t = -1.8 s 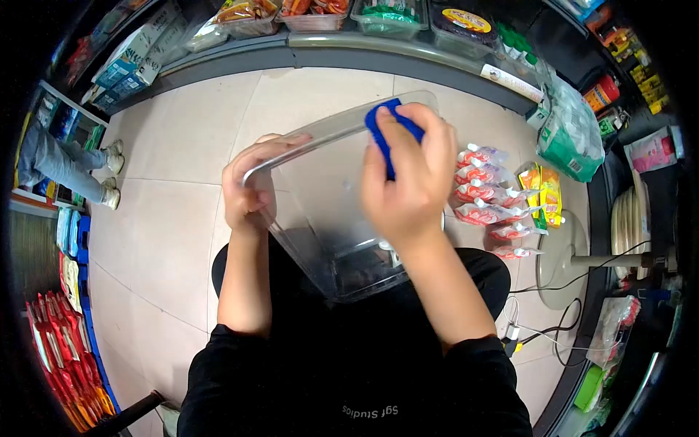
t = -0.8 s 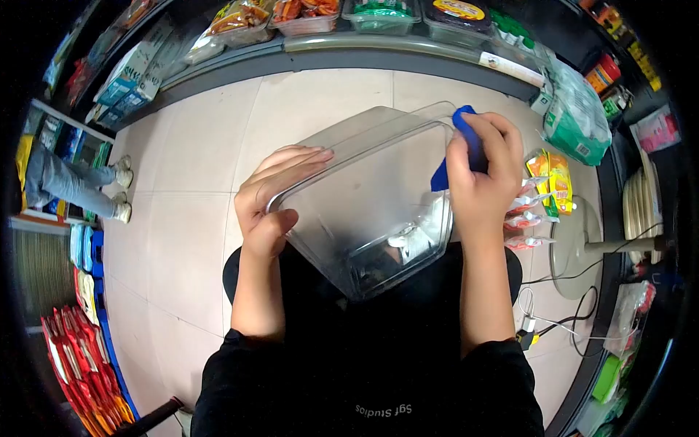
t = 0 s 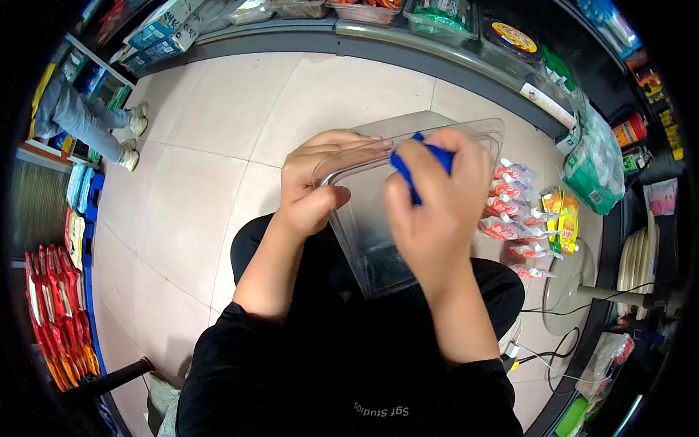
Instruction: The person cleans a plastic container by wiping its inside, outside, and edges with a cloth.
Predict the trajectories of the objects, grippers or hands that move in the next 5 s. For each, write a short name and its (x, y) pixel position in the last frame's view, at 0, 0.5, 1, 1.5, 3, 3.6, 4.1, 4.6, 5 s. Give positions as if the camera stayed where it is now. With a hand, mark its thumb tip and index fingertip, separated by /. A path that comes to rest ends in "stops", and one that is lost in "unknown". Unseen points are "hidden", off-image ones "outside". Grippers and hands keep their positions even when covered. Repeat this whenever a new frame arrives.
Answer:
clear plastic container: (382, 208) (401, 196) (416, 197) (427, 197) (416, 189) (412, 195) (399, 206) (395, 208) (404, 202)
blue cleaning cloth: (422, 164) (467, 208) (492, 201) (505, 134) (502, 154) (516, 133) (403, 133) (381, 136) (492, 139)
left hand: (341, 204)/(380, 153) (335, 195)/(371, 147) (331, 199)/(366, 147) (333, 199)/(368, 152) (325, 187)/(345, 152) (325, 195)/(360, 149) (352, 172)/(369, 149) (359, 167)/(359, 158) (352, 171)/(396, 144)
right hand: (401, 172)/(406, 148) (506, 184)/(497, 146) (527, 209)/(520, 158) (500, 122)/(527, 118) (499, 145)/(490, 123) (500, 134)/(495, 118) (392, 150)/(397, 131) (358, 151)/(372, 134) (475, 142)/(483, 128)

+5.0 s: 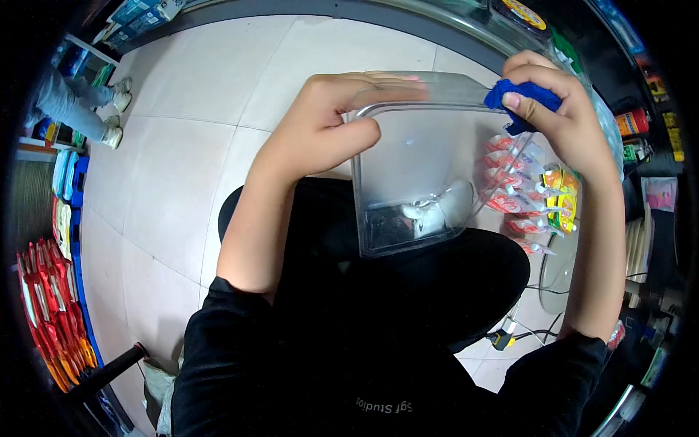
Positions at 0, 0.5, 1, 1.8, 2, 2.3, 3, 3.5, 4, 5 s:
blue cleaning cloth: (521, 102) (532, 103) (476, 92) (455, 85) (520, 100) (542, 113) (525, 149) (523, 100) (446, 96) (550, 133)
left hand: (366, 124)/(418, 96) (381, 131)/(425, 96) (368, 130)/(406, 99) (363, 139)/(398, 99) (368, 138)/(413, 97) (359, 138)/(404, 96) (335, 126)/(356, 95) (343, 142)/(386, 97) (368, 153)/(407, 103) (347, 148)/(392, 99)
right hand: (504, 103)/(511, 90) (515, 102)/(519, 92) (454, 101)/(465, 88) (440, 94)/(447, 78) (501, 98)/(508, 85) (530, 101)/(525, 95) (529, 135)/(523, 132) (513, 93)/(502, 77) (441, 109)/(445, 90) (537, 126)/(540, 114)

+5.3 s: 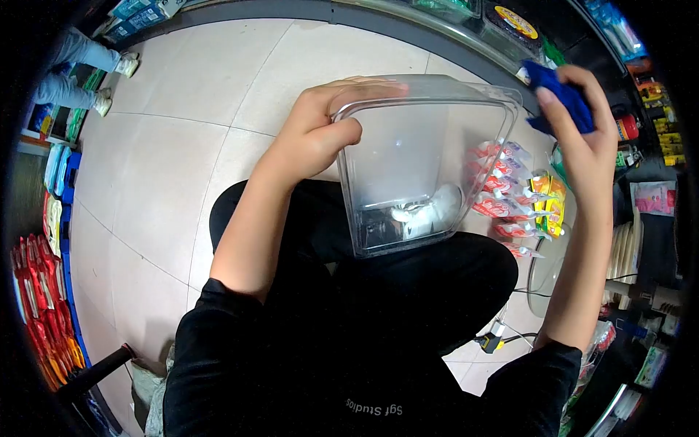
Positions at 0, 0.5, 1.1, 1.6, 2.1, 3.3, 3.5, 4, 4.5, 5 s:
clear plastic container: (418, 162) (398, 171) (401, 160) (395, 141) (412, 145) (419, 150) (417, 151) (415, 151) (412, 151) (399, 161)
blue cleaning cloth: (560, 101) (397, 94) (567, 98) (520, 143) (565, 123) (535, 102) (565, 91) (509, 94) (546, 116) (485, 146)
left hand: (350, 133)/(398, 93) (353, 140)/(380, 112) (342, 126)/(384, 89) (322, 109)/(349, 77) (323, 123)/(343, 98) (329, 132)/(363, 97) (327, 134)/(363, 95) (323, 130)/(345, 113) (312, 122)/(339, 80) (318, 102)/(333, 65)
right hand: (543, 97)/(551, 80) (394, 104)/(399, 79) (567, 101)/(564, 76) (518, 142)/(532, 123) (563, 121)/(582, 113) (538, 101)/(546, 88) (567, 87)/(582, 76) (496, 105)/(495, 80) (561, 111)/(559, 95) (469, 146)/(476, 137)

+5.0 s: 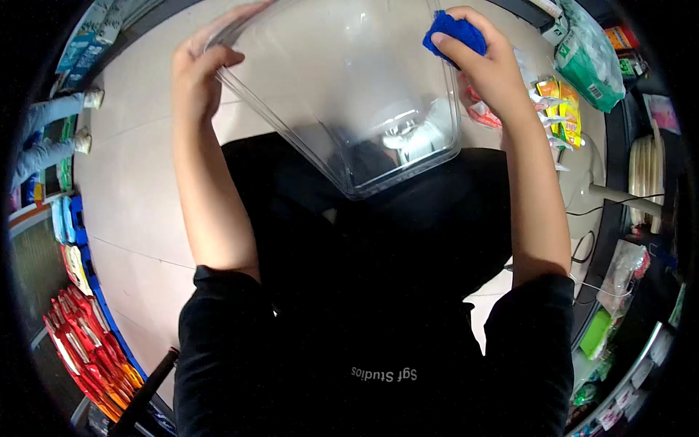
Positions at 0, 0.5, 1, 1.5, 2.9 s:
clear plastic container: (349, 79) (337, 97) (298, 89) (279, 96) (300, 141)
blue cleaning cloth: (455, 37) (445, 79) (431, 82) (438, 51) outside
left hand: (231, 51)/(244, 10) (201, 70)/(213, 33) (192, 118)/(197, 87) (183, 106)/(164, 85) (236, 90)/(204, 102)
right hand: (435, 41)/(440, 29) (431, 88)/(433, 72) (420, 91)/(423, 74) (431, 68)/(422, 40) outside

